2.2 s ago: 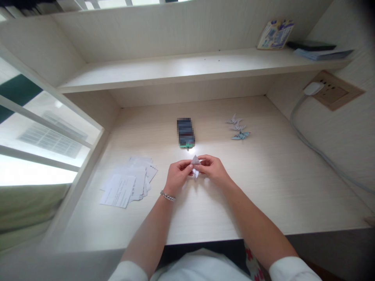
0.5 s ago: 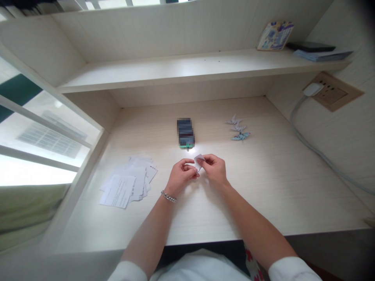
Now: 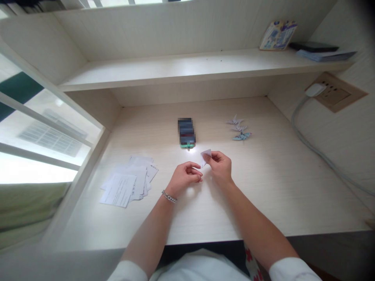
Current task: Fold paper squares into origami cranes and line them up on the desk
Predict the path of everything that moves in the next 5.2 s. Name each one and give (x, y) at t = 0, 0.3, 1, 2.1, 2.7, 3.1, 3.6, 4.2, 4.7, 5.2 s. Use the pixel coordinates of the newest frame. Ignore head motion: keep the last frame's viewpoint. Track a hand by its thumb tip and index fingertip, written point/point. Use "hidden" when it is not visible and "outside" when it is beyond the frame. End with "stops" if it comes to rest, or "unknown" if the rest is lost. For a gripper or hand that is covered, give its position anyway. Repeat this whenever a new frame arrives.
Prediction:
folded white origami paper: (206, 158) (203, 160) (199, 163) (198, 163) (195, 168) (196, 169) (195, 170) (195, 167) (195, 167) (197, 165)
left hand: (202, 178)/(200, 169) (201, 170)/(202, 173) (202, 171)/(201, 175) (203, 172)/(201, 173) (193, 166)/(192, 164) (193, 168)/(194, 165) (195, 168)/(194, 165) (194, 166)/(191, 159) (195, 166)/(193, 161) (195, 165)/(195, 167)
right hand: (205, 155)/(205, 156) (204, 156)/(204, 156) (200, 159)/(200, 158) (197, 162)/(198, 162) (198, 167)/(195, 163) (200, 168)/(197, 164) (197, 167)/(196, 164) (197, 164)/(200, 162) (196, 162)/(197, 163) (200, 159)/(200, 161)

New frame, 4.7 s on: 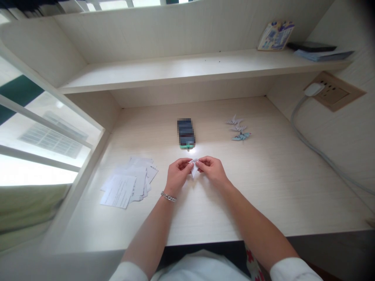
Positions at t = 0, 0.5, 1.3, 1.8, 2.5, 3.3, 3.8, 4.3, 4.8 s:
folded white origami paper: (195, 168) (197, 165) (196, 170) (194, 166) (193, 167) (192, 162) (191, 160) (192, 161) (193, 164)
left hand: (195, 166)/(193, 162) (195, 166)/(195, 168) (192, 164)/(192, 160) (195, 167)/(193, 163) (188, 160)/(190, 165) (193, 165)/(191, 164) (193, 166)/(191, 164) (191, 164)/(190, 161) (194, 166)/(193, 164)
right hand: (196, 163)/(197, 163) (199, 159)/(200, 161) (195, 166)/(196, 169) (196, 162)/(196, 165) (195, 165)/(194, 163) (193, 170)/(192, 163) (194, 169)/(192, 163) (195, 167)/(194, 162) (195, 166)/(196, 164)

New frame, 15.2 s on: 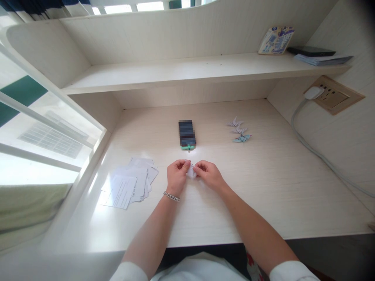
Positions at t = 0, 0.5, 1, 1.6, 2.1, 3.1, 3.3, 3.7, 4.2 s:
right hand: (193, 168)/(195, 171) (194, 168)/(195, 171) (192, 167)/(194, 173) (192, 167)/(194, 174) (194, 166)/(196, 173) (196, 165)/(197, 168) (197, 165)/(197, 168) (195, 167)/(195, 170) (198, 164)/(196, 159)

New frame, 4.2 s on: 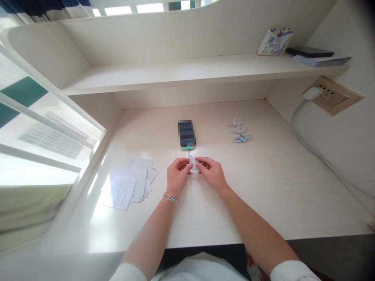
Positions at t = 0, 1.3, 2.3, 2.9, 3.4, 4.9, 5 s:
right hand: (197, 164)/(195, 160) (197, 166)/(197, 161) (196, 167)/(196, 163) (195, 167)/(197, 165) (193, 170)/(194, 168) (192, 171)/(200, 168) (192, 170)/(197, 166)

